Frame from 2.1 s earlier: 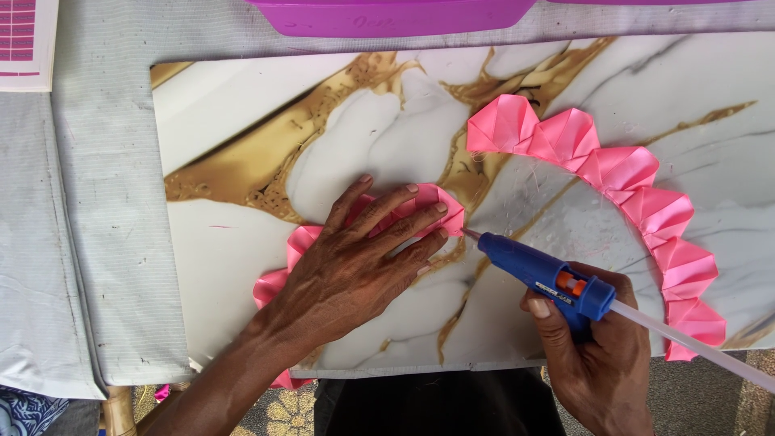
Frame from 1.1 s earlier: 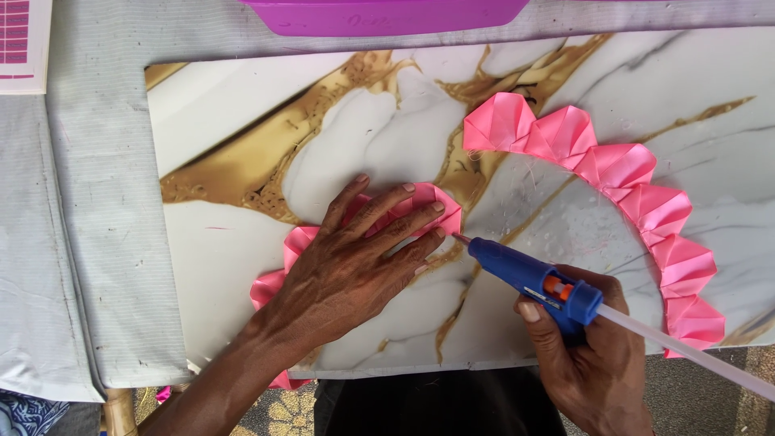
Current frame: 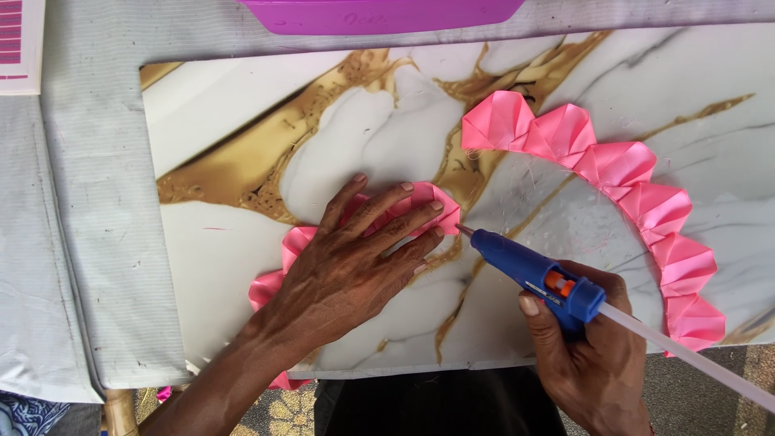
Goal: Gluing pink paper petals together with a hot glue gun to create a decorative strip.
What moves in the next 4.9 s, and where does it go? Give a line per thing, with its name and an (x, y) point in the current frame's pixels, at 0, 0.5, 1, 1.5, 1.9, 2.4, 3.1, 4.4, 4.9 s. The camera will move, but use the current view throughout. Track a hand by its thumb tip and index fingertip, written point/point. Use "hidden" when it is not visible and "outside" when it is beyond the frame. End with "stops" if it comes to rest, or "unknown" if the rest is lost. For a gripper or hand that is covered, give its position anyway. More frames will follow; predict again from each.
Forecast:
right hand: (529, 307)/(555, 274) (532, 309)/(557, 280) (528, 302)/(555, 272) (525, 300)/(553, 267) (524, 298)/(552, 266) (526, 295)/(554, 263) (522, 292)/(556, 258) (523, 301)/(555, 268) (524, 306)/(554, 275)

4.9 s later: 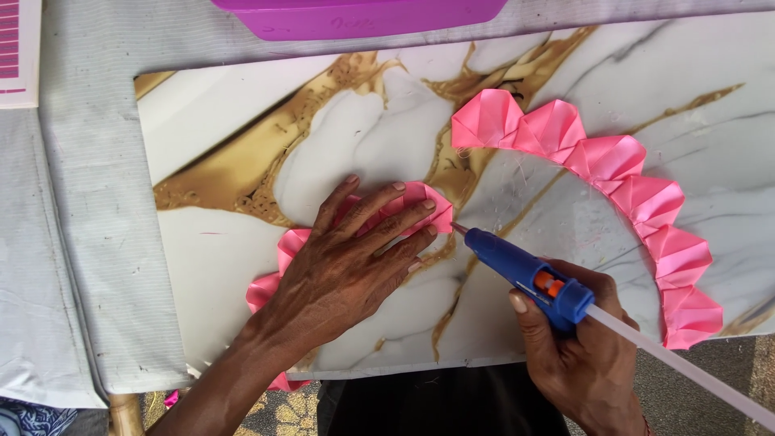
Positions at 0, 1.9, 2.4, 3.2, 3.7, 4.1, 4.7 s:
blue hot glue gun: (533, 277) (770, 70) (709, 44) (718, 50) stops
pink petal strip: (615, 168) (615, 168) (615, 168) (641, 164) (552, 211) (542, 216) (539, 218)
right hand: (518, 302)/(547, 270) outside (734, 72)/(762, 72) (497, 118)/(506, 109) (494, 196)/(503, 189) (491, 197)/(500, 195) (490, 198)/(498, 200)

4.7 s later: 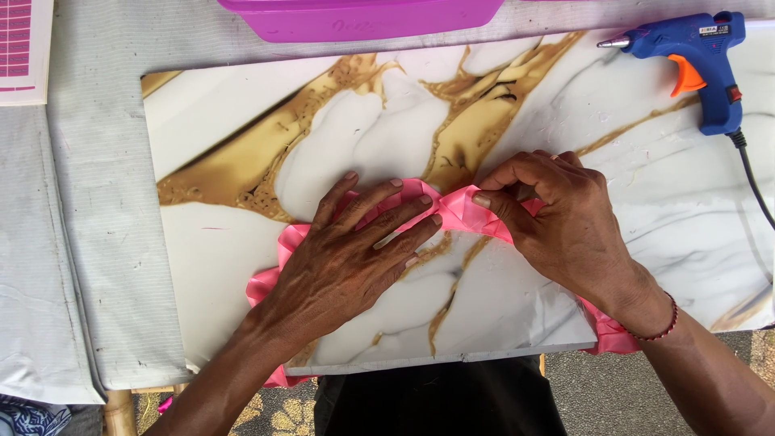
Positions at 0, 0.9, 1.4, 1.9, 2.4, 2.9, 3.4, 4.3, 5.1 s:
pink petal strip: (337, 213) (337, 213) (337, 213) (337, 213) (337, 213) (337, 213) (337, 213) (337, 213) (391, 214)
pink petal strip: (530, 214) (526, 215) (503, 210) (486, 210) (486, 210) (485, 210) (486, 210) (481, 205) (486, 214)
left hand: (406, 247)/(435, 216) (400, 249)/(443, 221) (404, 239)/(443, 215) (402, 239)/(447, 213) (398, 264)/(444, 218) (405, 262)/(443, 222) (406, 261)/(445, 221) (402, 259)/(450, 218) (424, 229)/(441, 156)
right hand: (482, 193)/(489, 195) (483, 191)/(490, 196) (523, 212)/(441, 209) (523, 231)/(444, 209) (527, 238)/(445, 208) (529, 236)/(445, 206) (525, 232)/(447, 208) (526, 234)/(446, 213) (471, 220)/(469, 214)

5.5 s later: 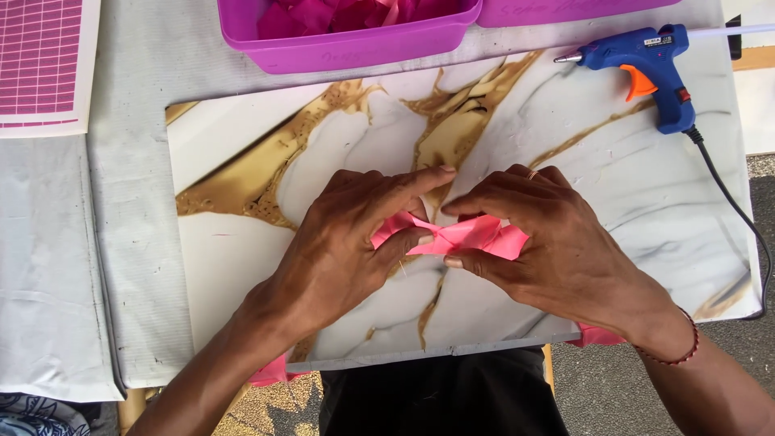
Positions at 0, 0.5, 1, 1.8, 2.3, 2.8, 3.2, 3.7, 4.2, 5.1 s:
pink petal strip: (390, 229) (409, 250) (313, 261) (154, 140) (284, 140) (379, 140) (369, 193) (408, 164) (392, 165) (392, 165)
pink petal strip: (496, 239) (496, 256) (502, 258) (392, 128) (458, 203) (504, 256) (476, 304) (650, 182) (448, 235) (442, 242)
left hand: (426, 240)/(446, 173) (461, 262)/(477, 182) (451, 243)/(480, 213) (214, 79)/outside unknown
right hand: (449, 260)/(451, 217) (448, 245)/(476, 264) (448, 246)/(474, 257) (757, 141)/(588, 90) (726, 107)/(657, 100) (566, 189)/(513, 196) (473, 291)/(481, 297) (673, 217)/(674, 179) (453, 253)/(456, 259) (454, 272)/(460, 264)

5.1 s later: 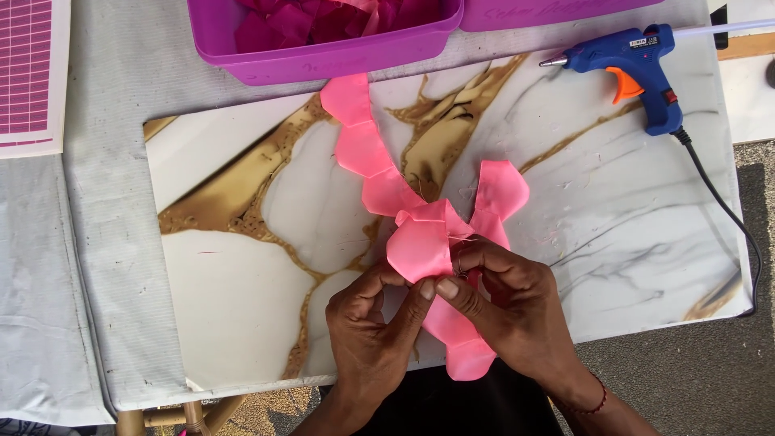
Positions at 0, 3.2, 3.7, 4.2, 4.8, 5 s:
pink petal strip: (430, 254) (450, 240) (472, 238) (470, 238) (464, 239) (463, 238)
left hand: (430, 283)/(422, 291) (216, 426)/(197, 354) (455, 269)/(439, 234) (467, 264)/(457, 266) (460, 264)/(446, 271) (459, 261)/(445, 272)
right hand: (443, 285)/(449, 277) (466, 266)/(477, 268) (483, 261)/(487, 256) (480, 266)/(491, 261) (477, 273)/(488, 268) (479, 270)/(484, 265)

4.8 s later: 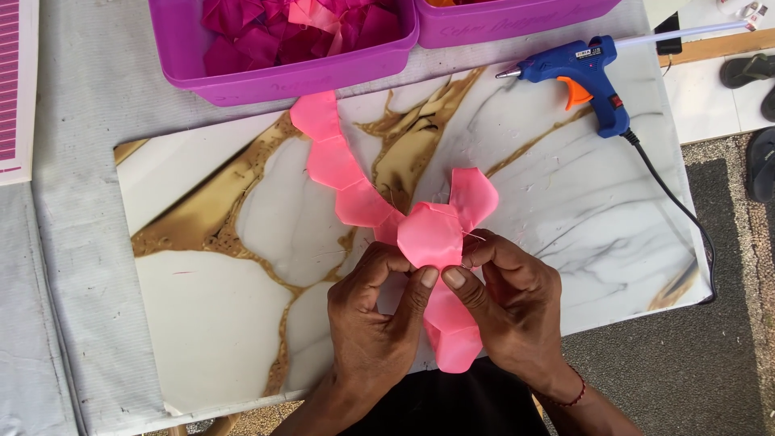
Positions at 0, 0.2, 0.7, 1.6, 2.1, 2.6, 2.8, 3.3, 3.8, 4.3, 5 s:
pink petal strip: (432, 245) (432, 244) (430, 250) (449, 189) (410, 199) (413, 203) (410, 202) (415, 224) (429, 227) (427, 228) (425, 241)
left hand: (429, 268)/(416, 276) (427, 266)/(415, 277) (424, 267)/(413, 276) (460, 284)/(449, 262) (412, 250)/(380, 269) (437, 281)/(428, 221) (436, 287)/(415, 226) (421, 261)/(411, 238) (431, 272)/(414, 225) (436, 297)/(399, 250) (427, 263)/(399, 221)
right hand: (447, 276)/(457, 271) (449, 274)/(454, 268) (467, 291)/(455, 247) (476, 169)/(462, 151) (449, 321)/(462, 297) (448, 316)/(456, 305) (459, 316)/(454, 291) (449, 316)/(455, 303) (445, 310)/(450, 301) (452, 297)/(462, 288) (439, 308)/(459, 304)

